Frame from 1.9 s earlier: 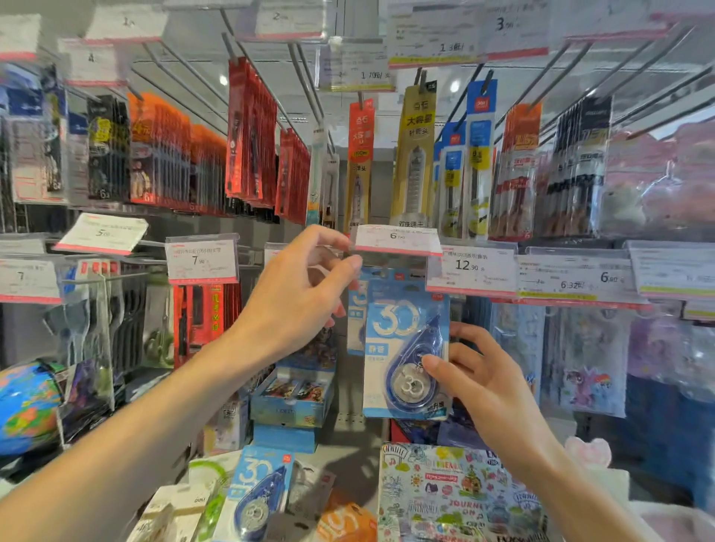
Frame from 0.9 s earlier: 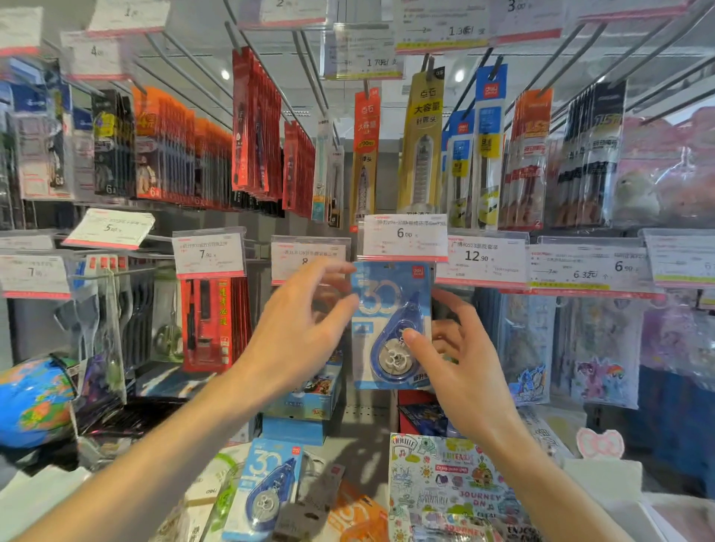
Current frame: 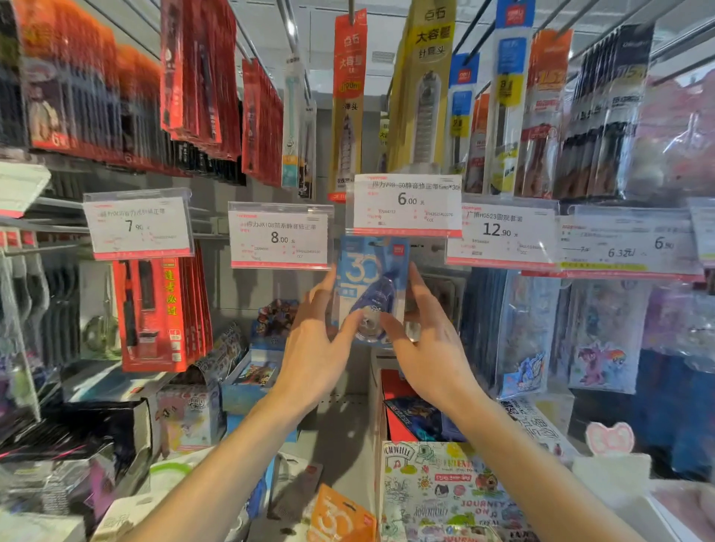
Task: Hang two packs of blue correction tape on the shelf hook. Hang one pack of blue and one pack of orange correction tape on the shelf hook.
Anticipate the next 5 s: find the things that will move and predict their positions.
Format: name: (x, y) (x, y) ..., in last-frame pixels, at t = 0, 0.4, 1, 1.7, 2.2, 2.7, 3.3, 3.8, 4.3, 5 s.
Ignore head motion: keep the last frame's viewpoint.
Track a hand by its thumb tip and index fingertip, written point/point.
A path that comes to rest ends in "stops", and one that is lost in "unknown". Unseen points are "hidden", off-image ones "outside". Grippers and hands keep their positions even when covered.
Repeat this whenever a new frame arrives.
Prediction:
blue correction tape pack: (259, 492) (259, 492) (259, 492) (259, 492) (259, 492) (259, 492) (228, 472) (209, 449) (243, 503) (202, 501)
orange correction tape pack: (338, 519) (338, 519) (338, 519) (338, 519) (338, 519) (338, 519) (338, 519) (338, 519) (338, 519) outside
left hand: (358, 309)/(332, 261) (361, 308)/(335, 264) (303, 377)/(301, 361) (167, 436)/(165, 417) (101, 486)/(95, 469) (181, 491)/(198, 461) (190, 460)/(202, 436) (186, 467)/(188, 395) (214, 517)/(235, 439) (175, 515)/(195, 446)
right hand: (385, 310)/(409, 263) (386, 306)/(402, 269) (458, 378)/(447, 376) (314, 436)/(304, 434) (238, 486)/(232, 483) (249, 494)/(269, 510) (230, 470)/(250, 453) (239, 442)/(235, 435) outside/(328, 512) outside

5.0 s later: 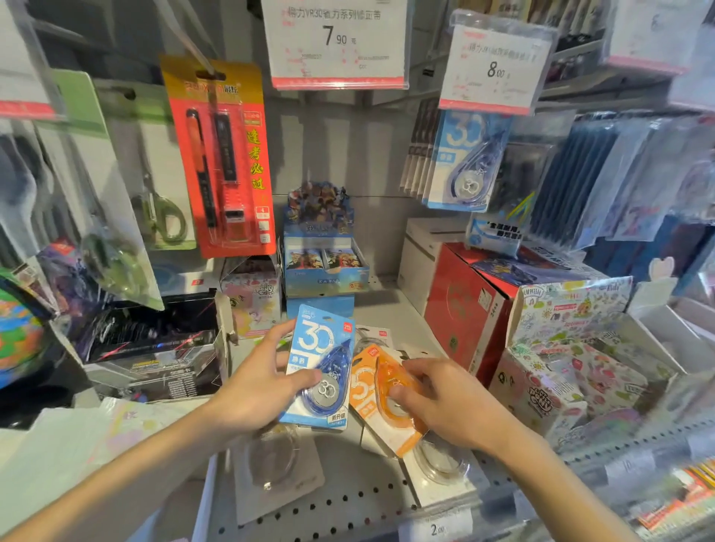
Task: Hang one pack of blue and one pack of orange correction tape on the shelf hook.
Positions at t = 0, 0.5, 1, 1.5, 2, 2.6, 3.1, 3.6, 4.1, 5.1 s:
blue correction tape pack: (318, 365) (306, 352) (333, 300) (507, 227) (612, 151) (596, 119) (574, 137) (569, 160) (502, 154) (541, 161)
orange correction tape pack: (387, 397) (383, 389) (437, 308) (577, 240) (608, 229) (671, 144) (683, 130) (671, 136) (599, 210) (573, 220)
6.00 price tag: (654, 34) (654, 34) (654, 34) (654, 34) (654, 34) (674, 14) (638, 19) (635, 25) (558, 53) (641, 35)
left hand: (319, 375)/(304, 322) (301, 366)/(284, 305) (320, 325)/(308, 260) (509, 251)/(490, 179) (613, 178)/(615, 71) (587, 149)/(597, 32) (554, 164)/(570, 69) (553, 180)/(564, 109) (505, 173)/(474, 146) (609, 81)/(629, 10)
right hand: (389, 387)/(400, 384) (385, 386)/(388, 359) (450, 325)/(460, 290) (611, 252)/(620, 217) (655, 244)/(669, 200) (713, 158)/outside outside outside (644, 227)/(663, 186) (619, 231)/(628, 191)

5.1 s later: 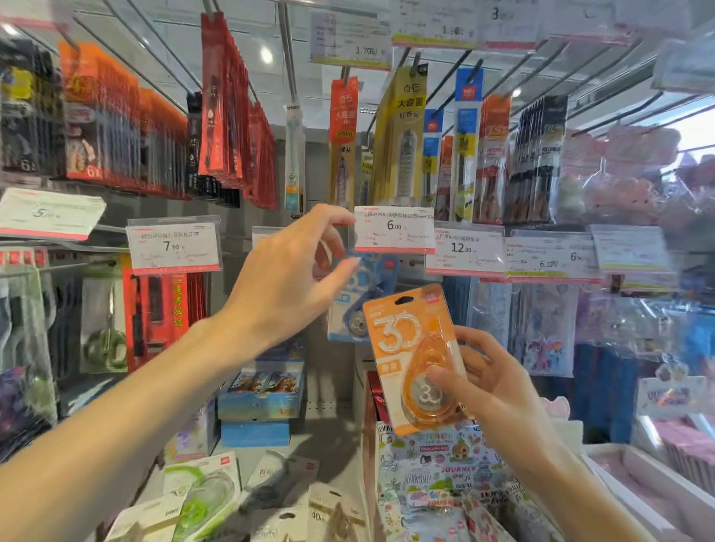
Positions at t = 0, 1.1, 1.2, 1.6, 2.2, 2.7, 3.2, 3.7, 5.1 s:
orange correction tape pack: (416, 358) (384, 317) (383, 315) (380, 315) (366, 305) (363, 302) (364, 301) (368, 306) (361, 303)
left hand: (357, 262)/(352, 223) (355, 240)/(359, 228) (355, 244)/(359, 232) (342, 304)/(344, 288) (344, 319)/(330, 274) (340, 319)/(333, 277) (342, 318)/(333, 276) (350, 316)/(334, 280) (225, 440)/(227, 416)
right hand: (431, 371)/(440, 335) (398, 320)/(412, 290) (397, 320)/(417, 283) (397, 320)/(412, 282) (382, 317)/(396, 283) (382, 313)/(390, 285) (380, 315)/(392, 286) (383, 309)/(383, 295) (362, 439)/(357, 430)

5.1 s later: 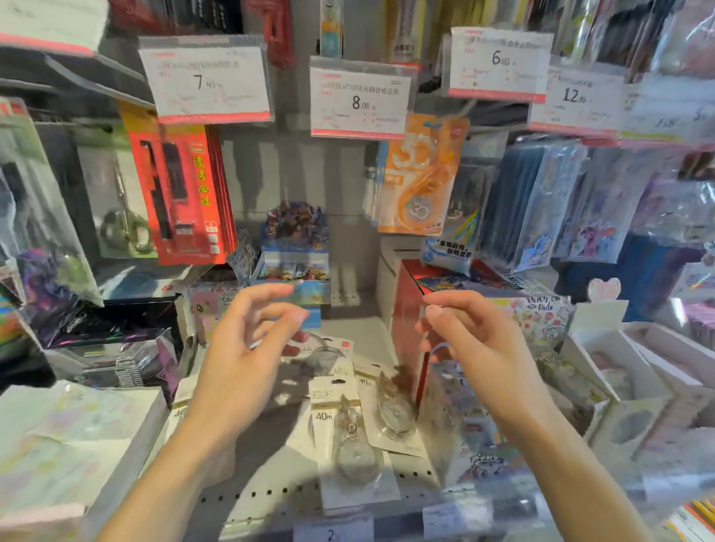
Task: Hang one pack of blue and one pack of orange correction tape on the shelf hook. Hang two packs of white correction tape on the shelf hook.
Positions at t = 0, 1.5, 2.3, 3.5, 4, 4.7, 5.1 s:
white correction tape pack: (184, 430) (196, 366) (243, 385) (190, 282) (339, 207) (374, 77) (344, 92)
white correction tape pack: (389, 408) hidden (324, 389) (295, 289) (519, 160) (556, 127) (501, 116)
8.00 price tag: (361, 99) (361, 99) (361, 99) (361, 99) (361, 99) (370, 53) (369, 52)
left hand: (297, 313)/(294, 292) (209, 389)/(209, 343) (256, 394)/(245, 357) (228, 318)/(226, 263) (302, 248)/(291, 178) (286, 186)/(281, 92) (263, 186)/(263, 95)
right hand: (433, 313)/(425, 306) (273, 371)/(269, 348) (331, 394)/(353, 362) (343, 305)/(375, 271) (436, 208)/(464, 170) (423, 208)/(447, 171) (380, 183)/(405, 164)

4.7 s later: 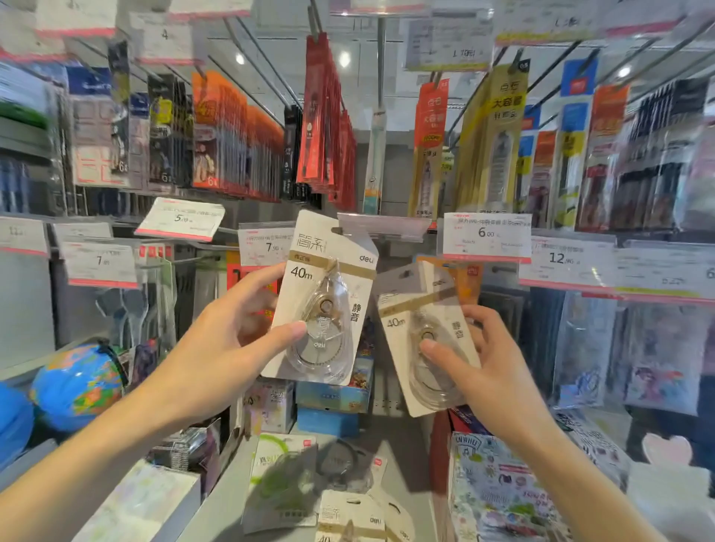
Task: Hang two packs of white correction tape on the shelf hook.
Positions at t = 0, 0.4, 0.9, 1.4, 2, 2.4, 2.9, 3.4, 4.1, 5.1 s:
white correction tape pack: (321, 298) (314, 294) (315, 302) (325, 333) (405, 360) (414, 345) (385, 324) (375, 327) (374, 315) (372, 301)
white correction tape pack: (428, 338) (397, 327) (379, 322) (365, 318) (365, 318) (365, 318) hidden hidden hidden hidden
8.00 price tag: (383, 228) (384, 226) (385, 231) (380, 258) (380, 258) (385, 237) (385, 236) (383, 256) stops
left hand: (303, 327)/(306, 267) (290, 323)/(296, 267) (296, 327)/(295, 268) (305, 355)/(299, 301) (348, 311)/(340, 282) (345, 257)/(351, 242) (339, 259)/(345, 240) (343, 291)/(350, 274) (368, 310)/(341, 266) (313, 351)/(314, 337)
right hand: (425, 342)/(450, 311) (391, 318)/(417, 301) (377, 317)/(415, 273) (392, 331)/(396, 315) (419, 361)/(419, 340) (429, 348)/(430, 323) (398, 324)/(412, 299) (387, 325)/(407, 292) (390, 336)/(397, 309) (400, 363)/(400, 357)

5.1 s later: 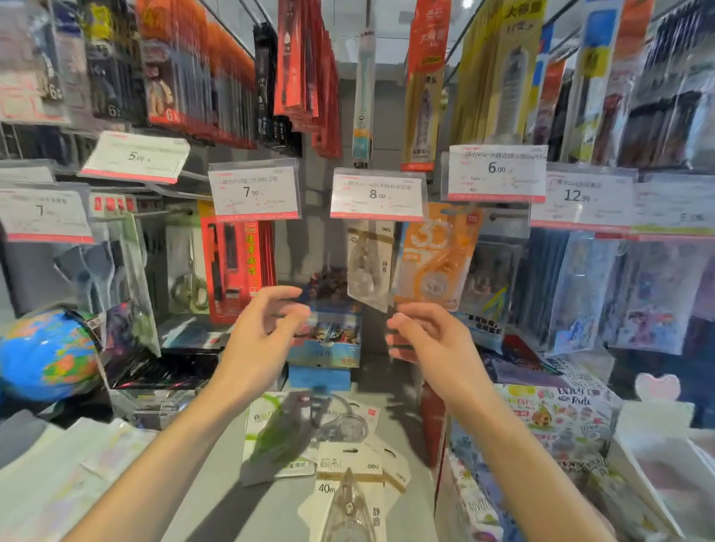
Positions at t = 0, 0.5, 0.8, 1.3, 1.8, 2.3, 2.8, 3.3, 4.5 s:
white correction tape pack: (349, 501) (349, 501) (349, 501) (312, 506) (260, 446) (238, 450) (229, 439) (231, 379) (304, 255)
white correction tape pack: (394, 469) (394, 469) (394, 469) (394, 469) (394, 469) (362, 490) (350, 475) (365, 383) (426, 284)
8.00 price tag: (379, 194) (379, 194) (379, 194) (379, 194) (379, 194) (379, 194) (379, 194) (379, 194) (380, 173)
left hand: (304, 307)/(304, 292) (258, 438)/(258, 426) (295, 509)/(299, 491) (318, 516)/(327, 477) (278, 476)/(270, 424) (260, 474)/(252, 423) (254, 464)/(248, 431) (264, 410)/(260, 370) (282, 298)/(277, 232)
right hand: (397, 316)/(396, 310) (378, 419)/(378, 414) (391, 498)/(386, 489) (371, 518)/(381, 495) (334, 467)/(327, 450) (316, 487)/(376, 473) (327, 495)/(358, 447) (346, 407)/(372, 358) (433, 301)/(450, 249)

